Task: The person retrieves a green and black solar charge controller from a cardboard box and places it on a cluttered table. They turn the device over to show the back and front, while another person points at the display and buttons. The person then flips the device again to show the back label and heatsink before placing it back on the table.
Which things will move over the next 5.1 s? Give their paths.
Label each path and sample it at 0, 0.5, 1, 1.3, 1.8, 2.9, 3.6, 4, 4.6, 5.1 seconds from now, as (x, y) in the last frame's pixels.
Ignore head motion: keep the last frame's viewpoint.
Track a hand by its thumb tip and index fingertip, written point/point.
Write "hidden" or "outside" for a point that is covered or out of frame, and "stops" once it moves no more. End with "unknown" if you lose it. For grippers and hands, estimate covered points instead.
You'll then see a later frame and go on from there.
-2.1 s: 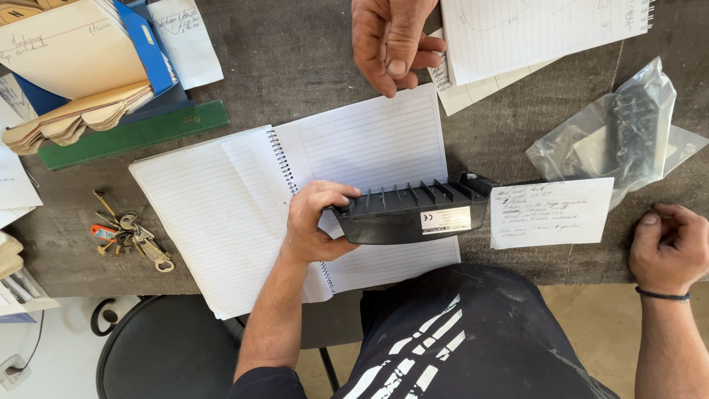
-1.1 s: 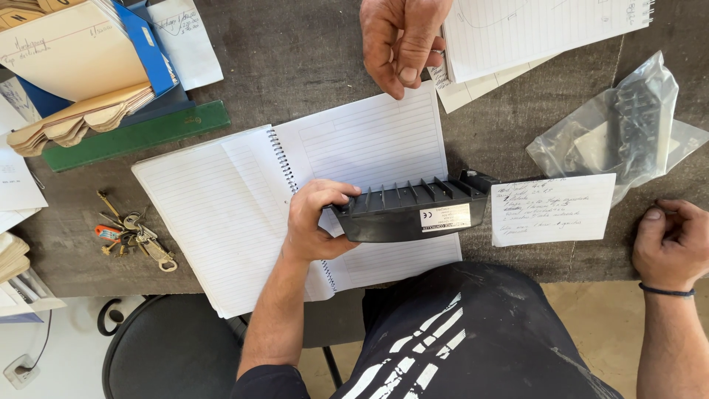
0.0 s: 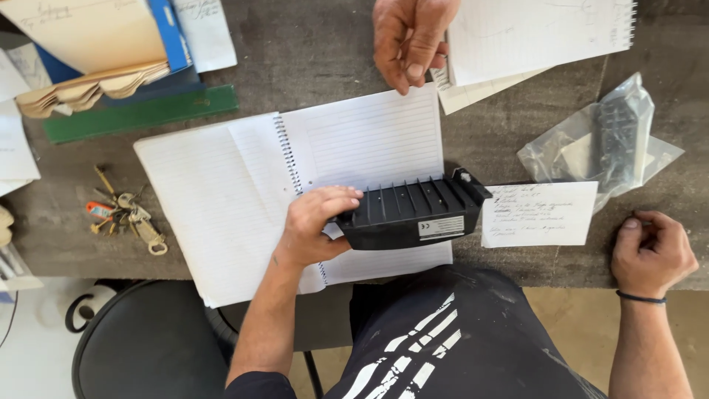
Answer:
green and black solar charge controller: (411, 213) (421, 229) (420, 231) (420, 231) (420, 230) (410, 180) (393, 183) stops
left hand: (363, 225)/(356, 205) (373, 242)/(372, 250) (374, 239)/(374, 248) (375, 240)/(374, 249) (374, 238)/(374, 249) (376, 220)/(355, 181) (356, 184)/(334, 141) (361, 180)/(338, 146) (362, 183)/(329, 147) (271, 187)/(331, 154)

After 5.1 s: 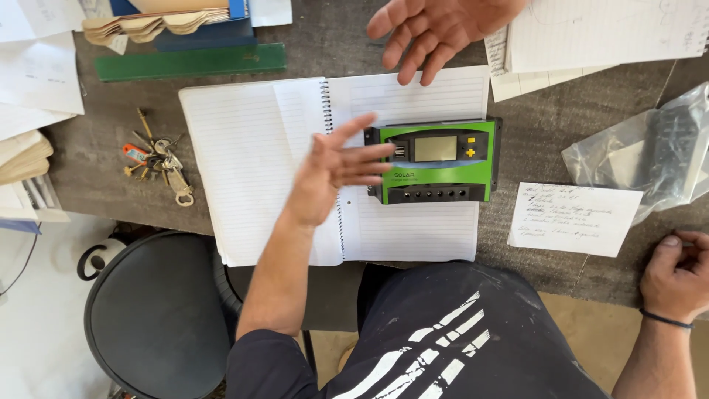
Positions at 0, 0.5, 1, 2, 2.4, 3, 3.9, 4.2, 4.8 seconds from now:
left hand: (315, 137)/(373, 119) (365, 216)/(378, 206) (422, 265)/(423, 262) (415, 276)/(415, 266) (422, 270)/(414, 263) (422, 267)/(415, 263) stops
right hand: (675, 239)/(677, 237) (692, 243)/(693, 238) (560, 153)/(516, 138) (658, 259)/(655, 263) (656, 256)/(656, 262) stops

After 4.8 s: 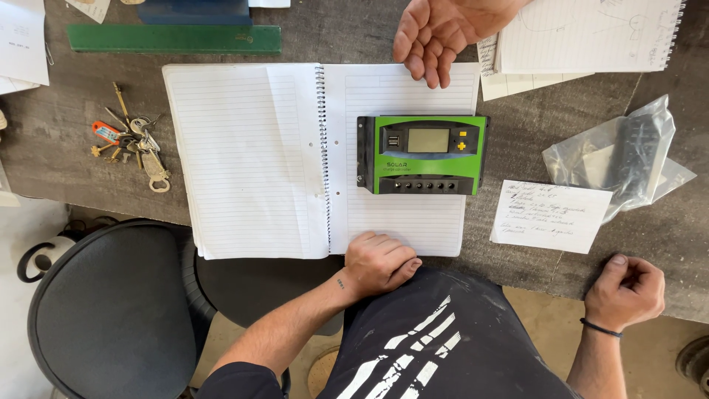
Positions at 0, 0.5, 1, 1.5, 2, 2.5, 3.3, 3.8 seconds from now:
left hand: (419, 257)/(409, 259) (420, 258)/(411, 259) (420, 263)/(412, 262) (419, 261)/(412, 260) (420, 261)/(412, 261) (379, 278)/(385, 218) (411, 282)/(414, 264) (413, 276)/(413, 264)
right hand: (623, 255)/(624, 264) (622, 256)/(625, 265) (621, 259)/(625, 264) (621, 259)/(624, 265) (622, 260)/(625, 265) (650, 287)/(654, 264) (625, 262)/(628, 258) (624, 262)/(627, 258)

